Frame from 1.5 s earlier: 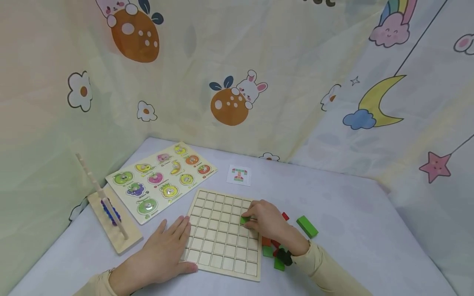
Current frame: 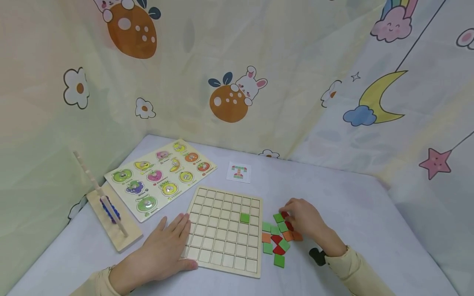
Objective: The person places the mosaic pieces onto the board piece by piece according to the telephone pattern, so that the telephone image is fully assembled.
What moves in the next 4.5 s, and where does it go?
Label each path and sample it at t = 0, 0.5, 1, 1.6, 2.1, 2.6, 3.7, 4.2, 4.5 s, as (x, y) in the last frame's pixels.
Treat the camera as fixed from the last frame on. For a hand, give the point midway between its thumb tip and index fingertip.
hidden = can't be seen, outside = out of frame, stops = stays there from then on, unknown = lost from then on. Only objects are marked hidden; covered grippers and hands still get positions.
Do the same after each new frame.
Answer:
red quarter-circle tile: (284, 214) (283, 211) (283, 211) (284, 212) (275, 207) (251, 206) (245, 208) stops
right hand: (286, 217) (284, 217) (283, 217) (283, 216) (274, 211) (249, 210) (243, 210) (244, 210) (255, 208)

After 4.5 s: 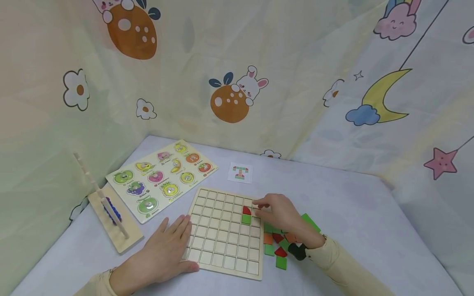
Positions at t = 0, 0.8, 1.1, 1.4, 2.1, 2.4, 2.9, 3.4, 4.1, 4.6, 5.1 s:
green square tile: hidden (276, 218) (275, 217) (275, 217) (275, 217) (274, 216) (258, 210) (239, 204) (238, 209) stops
right hand: (256, 210) (277, 222) (276, 221) (276, 221) (276, 221) (275, 219) (259, 212) (242, 210) (237, 209) (237, 209) (250, 209)

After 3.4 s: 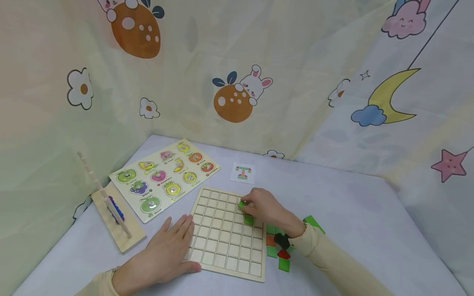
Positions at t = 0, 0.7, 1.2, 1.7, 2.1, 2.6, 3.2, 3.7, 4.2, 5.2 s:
light green square tile: (271, 229) (271, 229) (271, 229) (271, 229) (271, 229) (271, 229) (271, 228) (271, 228) (271, 224) (230, 203)
right hand: (244, 210) (240, 210) (240, 209) (252, 210) (275, 224) (273, 230) (272, 231) (271, 231) (270, 228) (229, 208)

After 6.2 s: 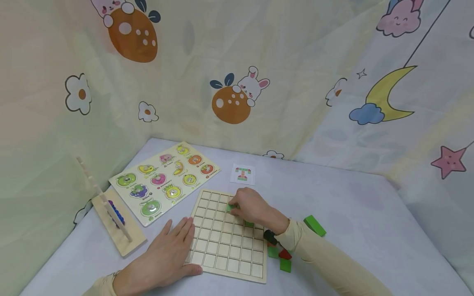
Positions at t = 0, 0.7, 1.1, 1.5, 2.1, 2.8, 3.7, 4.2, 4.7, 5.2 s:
light green square tile: hidden hidden hidden (280, 233) (281, 230) (281, 229) (269, 224) (243, 211) (225, 200) (222, 206)
right hand: (229, 210) (230, 210) (243, 213) (273, 221) (282, 233) (282, 233) (270, 226) (244, 215) (223, 203) (221, 208)

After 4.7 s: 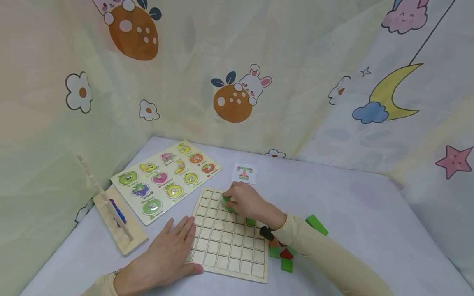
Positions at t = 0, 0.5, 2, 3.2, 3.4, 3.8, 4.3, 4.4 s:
right hand: (224, 203) (222, 207) (247, 207) (282, 243) (282, 243) (280, 237) stops

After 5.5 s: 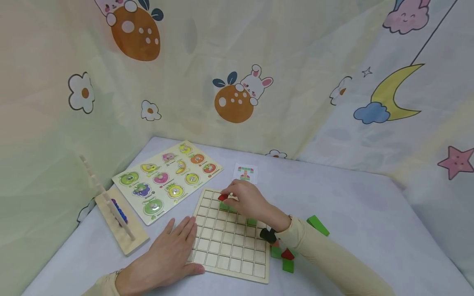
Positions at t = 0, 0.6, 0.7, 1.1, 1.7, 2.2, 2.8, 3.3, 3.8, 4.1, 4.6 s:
red quarter-circle tile: (223, 197) (214, 203) stops
right hand: (223, 201) (214, 206) (214, 206) (214, 207) (214, 207) (238, 207) (273, 233) (278, 243) (275, 257) stops

